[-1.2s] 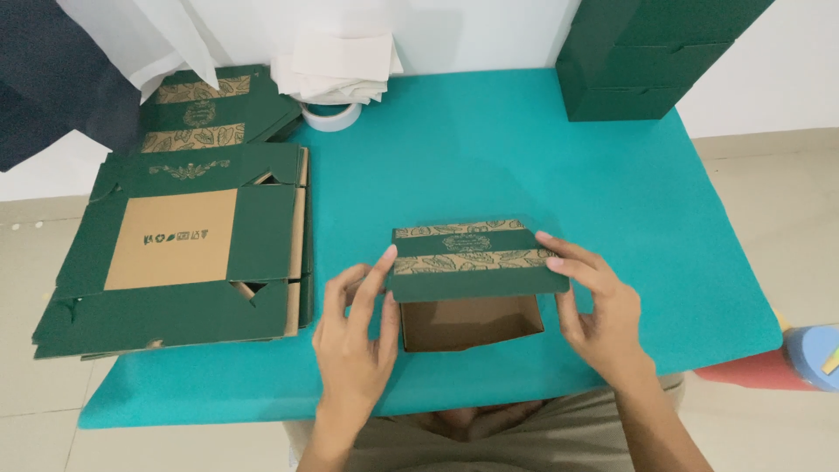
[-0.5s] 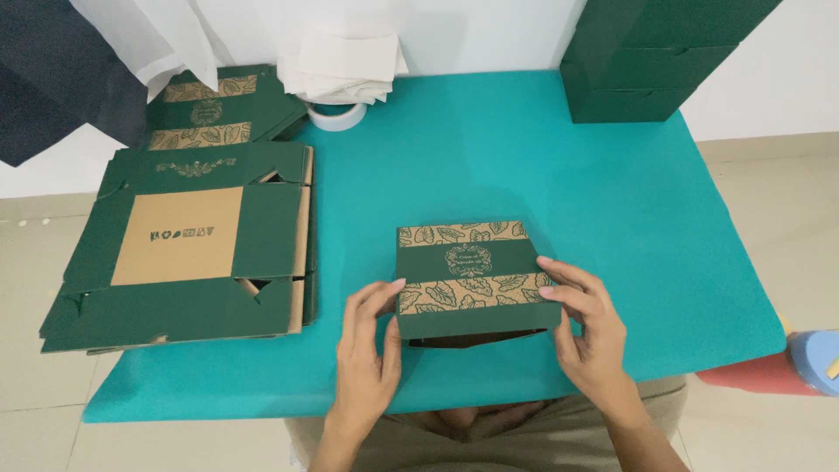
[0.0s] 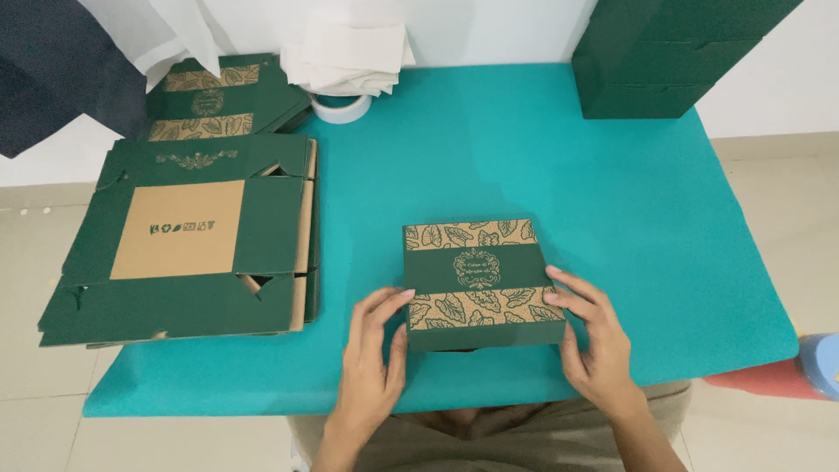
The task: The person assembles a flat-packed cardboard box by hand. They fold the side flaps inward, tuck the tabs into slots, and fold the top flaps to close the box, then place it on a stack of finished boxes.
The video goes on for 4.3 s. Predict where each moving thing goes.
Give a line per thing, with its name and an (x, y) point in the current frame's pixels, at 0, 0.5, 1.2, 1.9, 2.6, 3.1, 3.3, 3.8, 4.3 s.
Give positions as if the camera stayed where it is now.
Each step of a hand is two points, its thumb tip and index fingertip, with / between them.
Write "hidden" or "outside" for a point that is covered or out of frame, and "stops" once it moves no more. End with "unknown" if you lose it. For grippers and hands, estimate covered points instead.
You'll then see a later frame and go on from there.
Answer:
green cardboard box with leaf-patterned lid: (477, 279) (476, 277) (478, 281) (476, 276) (473, 280) (473, 280) (467, 274) (587, 204) outside
left hand: (400, 326)/(410, 292) (418, 342)/(424, 310) (434, 357)/(425, 321) (428, 337)/(433, 329) (448, 273)/(427, 221) (389, 363)/(375, 307) (415, 358)/(388, 301) (537, 315)/(502, 231) (750, 33)/outside
right hand: (574, 320)/(550, 299) (555, 332)/(535, 309) (528, 346)/(532, 316) (542, 330)/(530, 316) (494, 274)/(504, 221) (523, 356)/(562, 296) (502, 359)/(542, 302) (607, 309)/(662, 257) outside

